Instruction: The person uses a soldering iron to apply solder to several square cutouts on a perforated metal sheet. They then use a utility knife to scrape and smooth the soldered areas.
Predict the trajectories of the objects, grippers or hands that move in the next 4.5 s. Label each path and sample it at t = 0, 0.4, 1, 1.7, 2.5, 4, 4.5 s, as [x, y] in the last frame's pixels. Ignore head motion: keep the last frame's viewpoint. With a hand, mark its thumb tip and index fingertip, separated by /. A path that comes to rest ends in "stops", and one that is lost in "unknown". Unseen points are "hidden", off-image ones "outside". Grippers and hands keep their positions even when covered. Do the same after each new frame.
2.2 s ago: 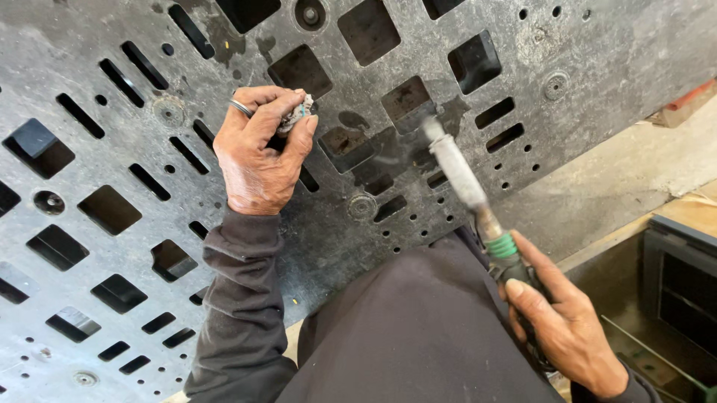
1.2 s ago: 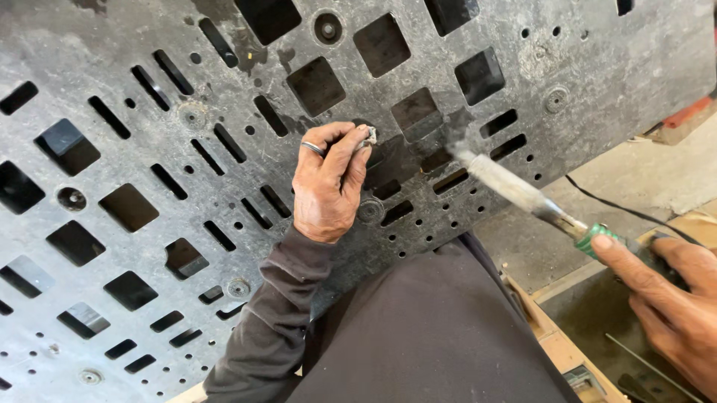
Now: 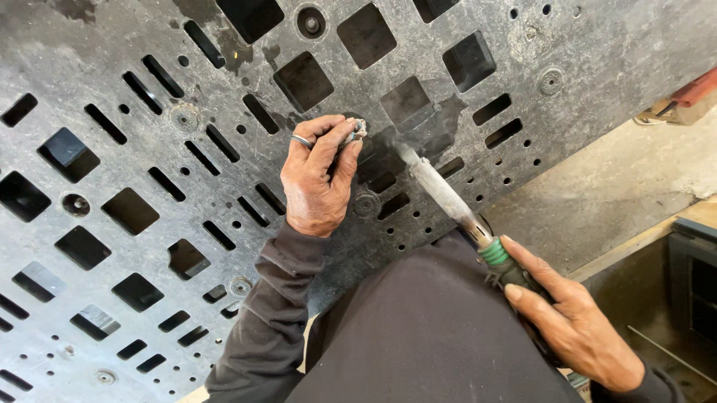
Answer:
soldering iron with green collar: [485, 241] [507, 224] [521, 237] [537, 196] [564, 200] [598, 123] outside
small grey wad of rag: [355, 129] [355, 130] [353, 132] [356, 128] [355, 128] [460, 124] [462, 102]
left hand: [358, 144]/[353, 123] [357, 144]/[351, 123] [356, 144]/[350, 123] [356, 142]/[350, 122] [355, 143]/[350, 122] [457, 138]/[460, 111] [489, 98]/[478, 84]
right hand: [512, 294]/[509, 246] [519, 284]/[529, 234] [534, 296]/[541, 242] [638, 245]/[562, 202] [634, 261]/[597, 218] [562, 200]/[578, 147] [659, 95]/[647, 43]

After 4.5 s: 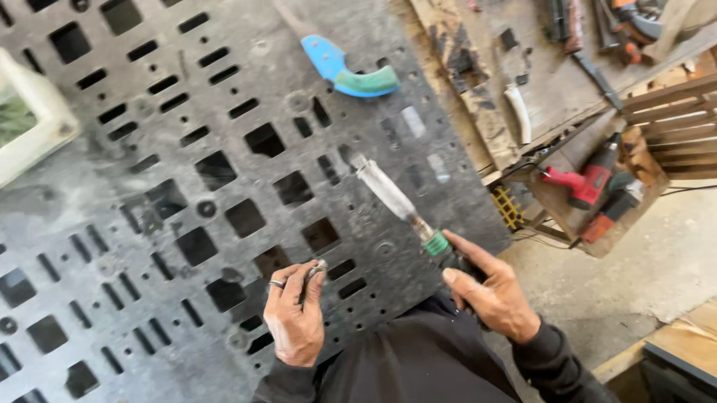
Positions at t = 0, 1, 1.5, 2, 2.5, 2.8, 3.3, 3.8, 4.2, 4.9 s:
soldering iron with green collar: [427, 234] outside outside outside outside stops
small grey wad of rag: [318, 268] [473, 163] [475, 164] [477, 158] [486, 130] [435, 107] [238, 105] [6, 104] stops
blue-handled keyhole saw: [325, 56] [325, 56] [325, 56] [325, 56] [325, 56] [325, 56] [316, 44] [321, 46] [329, 47] [332, 52]
clear plastic tub with green cloth: [28, 118] [28, 118] [28, 118] [28, 118] [28, 118] [28, 118] [28, 118] [28, 118] outside [167, 149]
left hand: [322, 274]/[316, 262] [475, 161]/[474, 140] [475, 161]/[476, 142] [479, 157]/[477, 137] [482, 140]/[480, 112] [436, 110]/[426, 90] [22, 68]/[0, 54] outside outside [134, 160]/[138, 131]
right hand: [451, 277]/[447, 237] outside outside outside outside [444, 131]/[438, 90] [350, 103]/[339, 66] [358, 93]/[352, 58] [364, 92]/[359, 60] [353, 94]/[366, 63]

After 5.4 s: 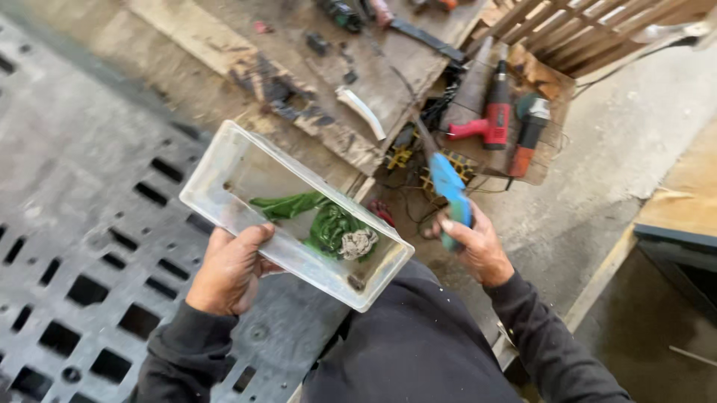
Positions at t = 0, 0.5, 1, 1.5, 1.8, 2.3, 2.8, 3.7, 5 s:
blue-handled keyhole saw: [446, 179] [478, 183] [392, 132] outside outside outside outside outside [303, 85]
clear plastic tub with green cloth: [296, 216] [402, 185] [312, 130] outside outside outside outside outside hidden
left hand: [265, 229]/[266, 207] [366, 186]/[360, 160] [266, 123]/[261, 114] [235, 110]/[218, 96] [234, 119]/[217, 105] [236, 126]/[221, 112] [240, 128]/[225, 113] [237, 124]/[220, 109] [280, 219]/[238, 210]
right hand: [446, 218]/[445, 212] [465, 222]/[467, 206] [394, 164]/[389, 153] outside outside outside outside outside [309, 240]/[287, 239]

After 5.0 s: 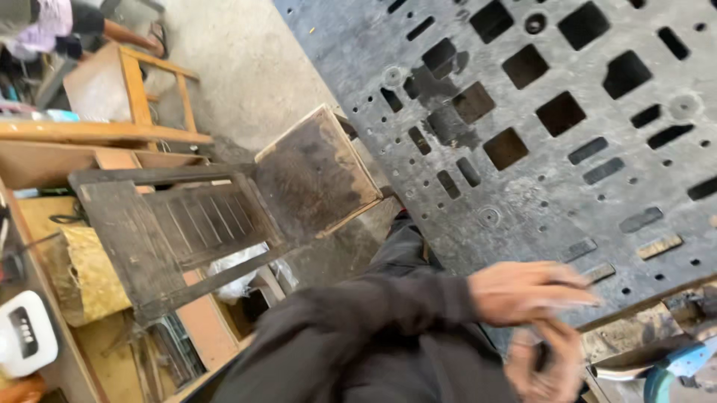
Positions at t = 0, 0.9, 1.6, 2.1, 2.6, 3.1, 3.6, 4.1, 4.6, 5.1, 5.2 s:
white-handled knife: [622, 373] [622, 373] [622, 373] [622, 373] [578, 312] [529, 244] [474, 169] [431, 204] [414, 246] [411, 237] [417, 204]
left hand: [564, 314]/[609, 297] [440, 238]/[479, 201] [418, 195]/[452, 131] [512, 350]/[575, 328] [533, 334]/[590, 316] [448, 232]/[496, 193] [425, 125]/[449, 107] [380, 153]/[409, 155] [445, 97]/[517, 45] [331, 205]/[358, 221] [350, 211]/[380, 222]
right hand: [525, 329]/[541, 315] [463, 244]/[480, 228] [443, 238]/[463, 222] outside [602, 399]/outside [520, 353]/[512, 342] [462, 131]/[452, 124] [411, 154]/[421, 150] [422, 212]/[425, 200] [387, 220]/[394, 212] [366, 222]/[377, 219]

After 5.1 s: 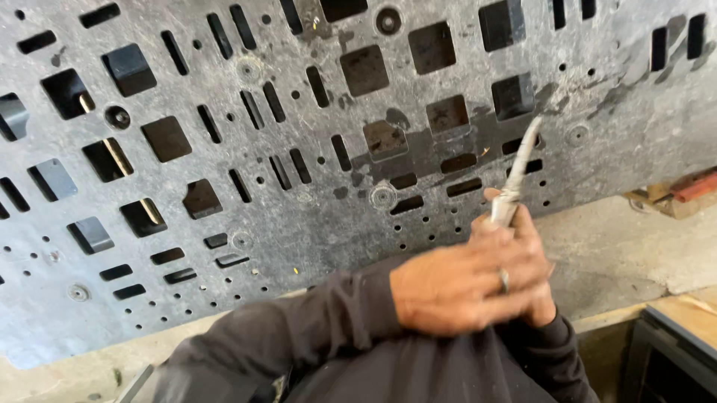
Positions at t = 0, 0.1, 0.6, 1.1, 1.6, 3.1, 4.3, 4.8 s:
white-handled knife: [507, 199] [474, 184] [474, 165] [435, 167] [445, 167] [471, 170] [462, 159] [445, 169]
left hand: [504, 307]/[535, 281] [504, 279]/[528, 249] [530, 255]/[509, 229] [528, 237]/[497, 228] [515, 232]/[490, 229] [532, 235]/[514, 232] [534, 212]/[520, 211] [528, 215]/[512, 216]
right hand: [502, 230]/[490, 217] [487, 249]/[485, 235] [471, 255]/[473, 244] [460, 264]/[460, 249] [463, 267]/[464, 249] [482, 270]/[486, 262] [487, 255]/[487, 241] [482, 259]/[482, 245]

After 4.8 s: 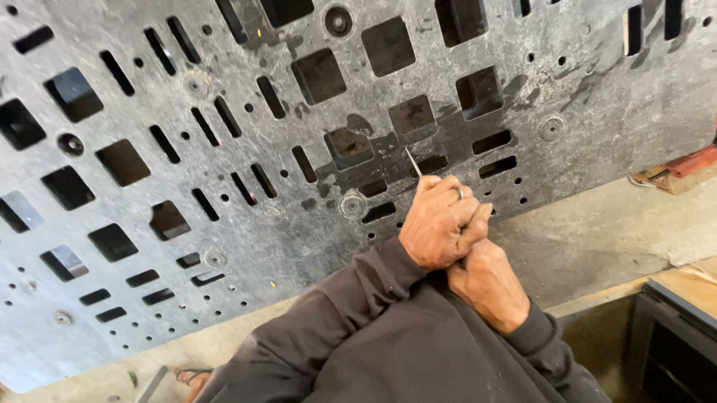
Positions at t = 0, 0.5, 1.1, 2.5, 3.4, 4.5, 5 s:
white-handled knife: [417, 167] [414, 166] [427, 173] [435, 162] [416, 179] [428, 117] [422, 106]
left hand: [500, 211]/[485, 212] [491, 208]/[476, 211] [505, 224]/[487, 225] [505, 216]/[492, 216] [505, 216]/[487, 215] [518, 74]/[500, 81] [522, 46]/[503, 63]
right hand: [460, 254]/[461, 240] [456, 251]/[456, 232] [456, 263]/[458, 255] [458, 252]/[463, 237] [462, 257]/[464, 245] [534, 103]/[526, 87] [533, 64]/[532, 48]

